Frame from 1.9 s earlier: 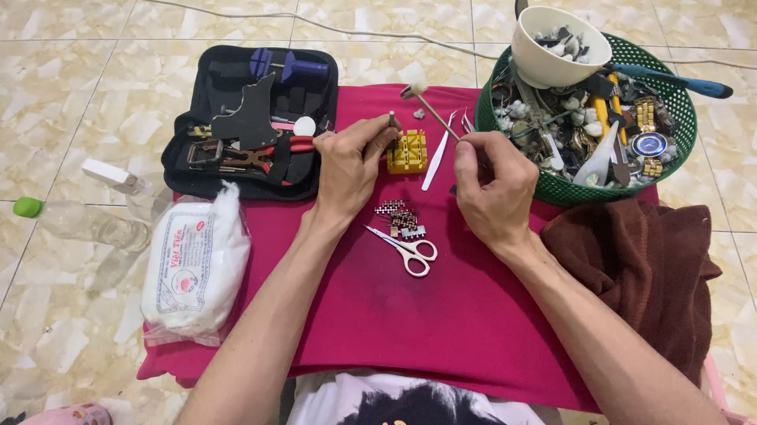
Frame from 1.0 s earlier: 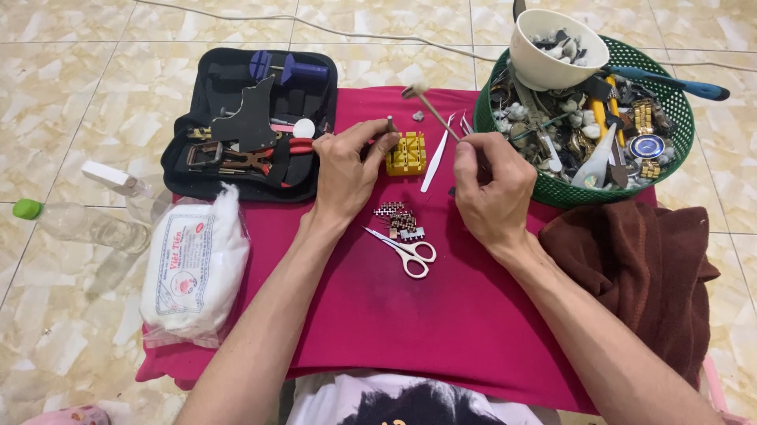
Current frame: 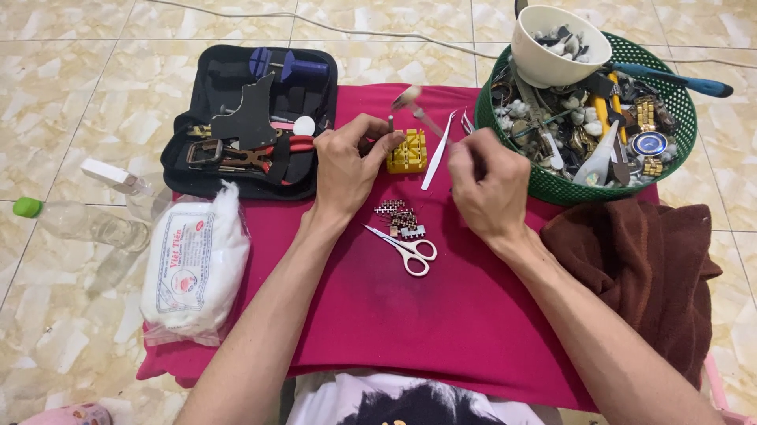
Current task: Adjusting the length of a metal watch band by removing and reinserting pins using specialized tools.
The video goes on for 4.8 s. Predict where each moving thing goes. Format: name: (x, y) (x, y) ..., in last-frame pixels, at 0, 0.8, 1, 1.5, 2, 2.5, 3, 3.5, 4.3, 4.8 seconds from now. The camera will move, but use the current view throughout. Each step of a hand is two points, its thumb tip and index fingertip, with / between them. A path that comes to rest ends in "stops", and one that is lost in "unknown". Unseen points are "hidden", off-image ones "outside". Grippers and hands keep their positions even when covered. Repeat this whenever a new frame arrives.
small watchmaker's hammer: (431, 123) (439, 109) (424, 125) (416, 120) stops
metal pin punch: (392, 124) (390, 124) (374, 113) (365, 110) (349, 105) (373, 114) (373, 116) (373, 112) (382, 114) (379, 112)
metal watch band: (370, 142) (370, 142) (357, 139) (382, 139) (372, 138) (389, 144) (387, 148) (385, 149) (389, 146) (389, 144)
short watch band link piece: hidden hidden hidden hidden hidden hidden (399, 144) (369, 224) stops
left hand: (404, 133)/(393, 134) (403, 136)/(393, 133) (393, 125)/(385, 121) (383, 119)/(377, 118) (369, 114)/(362, 110) (395, 126)/(385, 120) (391, 122)/(381, 123) (390, 123)/(375, 126) (397, 125)/(387, 127) (389, 117)/(389, 120)
right hand: (456, 143)/(454, 157) (466, 133)/(462, 151) (446, 146)/(451, 148) (391, 144)/(397, 135) (399, 156)/(404, 155) (409, 157)/(410, 150) (408, 155)/(411, 149) (385, 166)/(394, 147) (399, 151)/(397, 139) (403, 144)/(401, 139)

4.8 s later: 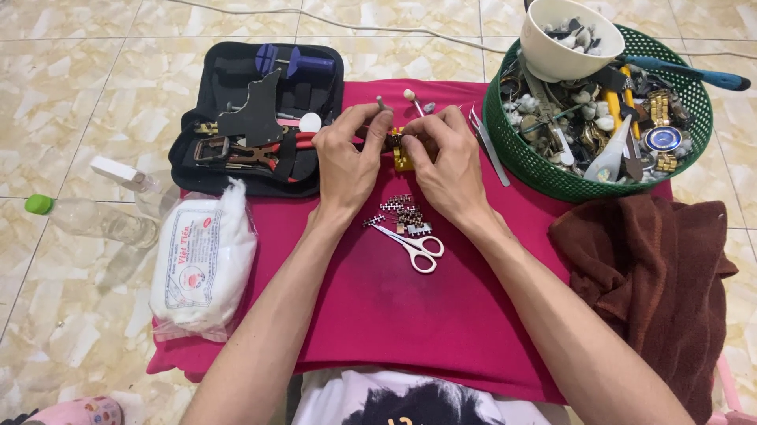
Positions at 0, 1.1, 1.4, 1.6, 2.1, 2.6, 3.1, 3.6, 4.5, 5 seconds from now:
small watchmaker's hammer: (420, 111) (420, 111) (420, 111) (420, 111) (420, 111) (420, 118) (437, 118) (434, 114) (438, 116) (434, 120)
metal pin punch: (382, 106) (380, 106) (383, 106) (385, 108) (388, 109) (395, 111) (394, 111) stops
left hand: (392, 111)/(392, 114) (392, 113)/(392, 107) (392, 114)/(394, 112) (394, 115)/(396, 111) (398, 120)/(400, 114) (404, 121)/(407, 116) (405, 122)/(405, 116) (403, 124)/(407, 118) stops
right hand: (408, 139)/(405, 133) (408, 140)/(405, 135) (407, 139)/(406, 134) (408, 139)/(405, 133) (407, 139)/(406, 134) (436, 134)/(429, 126) (459, 141)/(459, 136) (467, 143)/(455, 147) stops

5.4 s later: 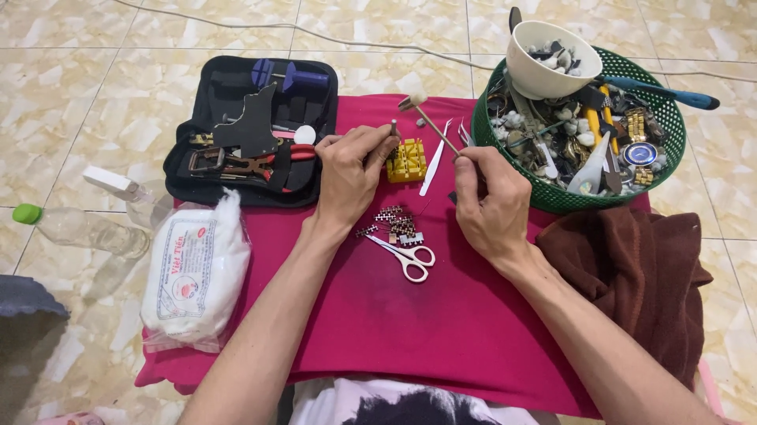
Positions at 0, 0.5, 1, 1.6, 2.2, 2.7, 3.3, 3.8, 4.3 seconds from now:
small watchmaker's hammer: (435, 129) (434, 131) (434, 132) (432, 144) (415, 136) stops
metal pin punch: (394, 129) (394, 128) (395, 130) (379, 123) (355, 113) (355, 113) (355, 113) (362, 122) (363, 121)
metal watch band: (394, 153) (394, 154) (394, 155) (387, 153) (376, 146) (374, 145) (376, 144) (387, 152) (382, 156)
left hand: (396, 138)/(401, 134) (397, 139)/(400, 133) (397, 141)/(400, 134) (393, 134)/(389, 128) (370, 119)/(368, 115) (371, 120)/(368, 112) (374, 122)/(367, 115) (382, 123)/(372, 124) (382, 123)/(373, 121)
right hand: (465, 155)/(454, 160) (462, 155)/(453, 164) (463, 154)/(456, 164) (451, 163)/(452, 162) (389, 155)/(390, 148) (393, 159)/(395, 156) (414, 182)/(419, 176) (403, 158)/(402, 151) (402, 178)/(406, 162)

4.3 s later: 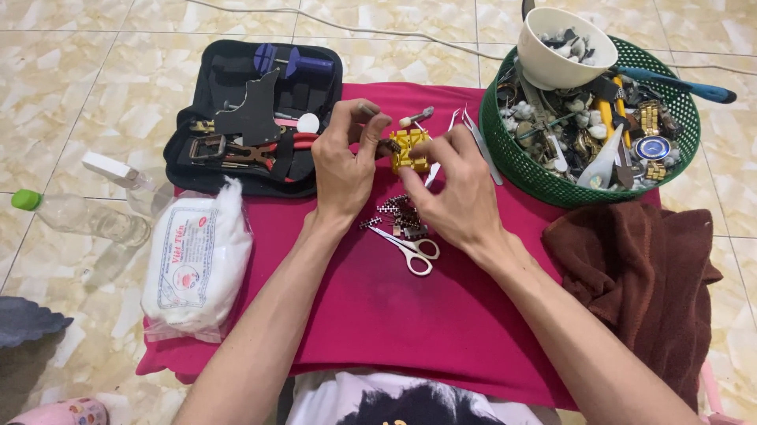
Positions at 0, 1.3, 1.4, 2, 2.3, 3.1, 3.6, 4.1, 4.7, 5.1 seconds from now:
small watchmaker's hammer: (425, 130) (425, 130) (425, 130) (425, 130) (425, 130) (425, 130) (425, 130) (425, 130) (425, 130) (454, 132)
metal pin punch: (368, 111) (380, 112) (382, 113) (380, 112) (372, 111) (372, 120) (385, 151) (383, 144) (393, 140) (391, 114)
metal watch band: (387, 148) (412, 134) (413, 134) (402, 150) (392, 148) (380, 115) (406, 129) (410, 131) stops
left hand: (388, 114)/(378, 112) (400, 118)/(393, 117) (402, 118)/(393, 117) (394, 117)/(384, 118) (384, 117)/(382, 120) (375, 111)/(385, 104) (390, 134)/(412, 134) (396, 130)/(405, 126) (401, 131)/(410, 126) (405, 113)/(403, 112)
right hand: (407, 171)/(412, 155) (461, 130)/(461, 124) (458, 134)/(459, 126) (417, 160)/(417, 151) (397, 177)/(393, 171) (417, 154)/(408, 121) (429, 145)/(398, 102) (425, 136)/(421, 118) (443, 130)/(429, 116) (453, 148)/(446, 131)

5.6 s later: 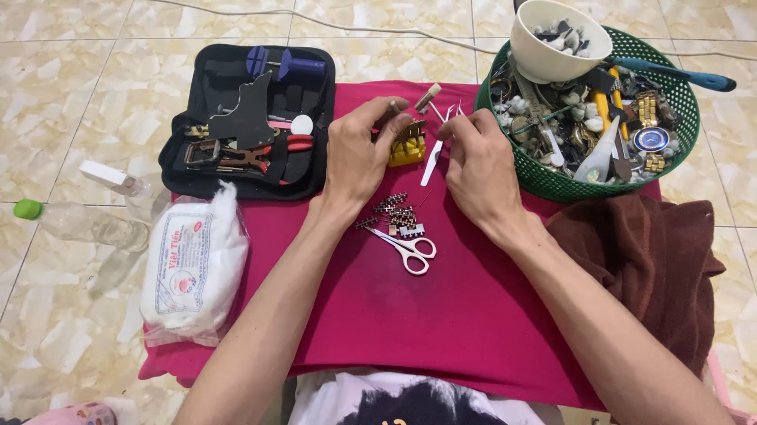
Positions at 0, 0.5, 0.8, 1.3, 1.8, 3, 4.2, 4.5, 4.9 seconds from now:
left hand: (414, 115)/(409, 105) (416, 109)/(405, 88) (420, 109)/(414, 85) (420, 114)/(415, 91) (418, 117)/(416, 100) (411, 117)/(402, 80) (407, 113)/(401, 93) (416, 115)/(406, 94) (415, 114)/(409, 93)
right hand: (458, 137)/(440, 133) (460, 141)/(424, 117) (456, 141)/(425, 118) (435, 139)/(422, 115) (430, 132)/(427, 125) (429, 139)/(428, 130) (427, 142)/(425, 137) stops

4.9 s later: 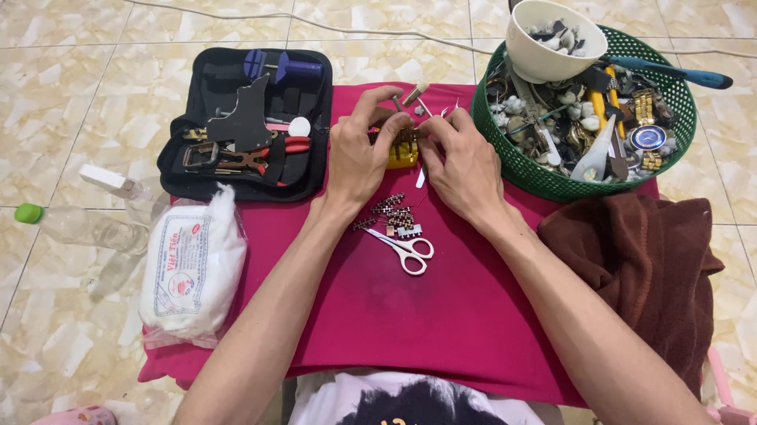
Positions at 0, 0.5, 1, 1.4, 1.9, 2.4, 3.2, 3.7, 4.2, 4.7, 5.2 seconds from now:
metal pin punch: (397, 104) (399, 101) (398, 99) (396, 99) (397, 100) (359, 101) (366, 95) (395, 97) (355, 87) (350, 101) (352, 103)
metal watch band: (406, 136) (407, 134) (407, 134) (407, 134) (407, 134) (397, 134) (399, 122) (411, 129) (398, 124) (395, 133) (393, 139)
left hand: (412, 113)/(405, 93) (412, 110)/(406, 87) (409, 109)/(404, 82) (403, 112)/(399, 81) (406, 114)/(401, 83) (363, 110)/(366, 81) (388, 115)/(388, 121) (407, 109)/(414, 121) (383, 131)/(384, 120) (367, 139)/(370, 137) (366, 144)/(371, 140)
right hand: (423, 140)/(419, 135) (423, 140)/(421, 136) (423, 141)/(419, 136) (426, 141)/(427, 134) (426, 141)/(427, 133) (428, 135)/(428, 134) (421, 138)/(420, 128) (413, 151)/(419, 111) (423, 131)/(426, 126) (423, 135)/(419, 127) (422, 137)/(419, 132)

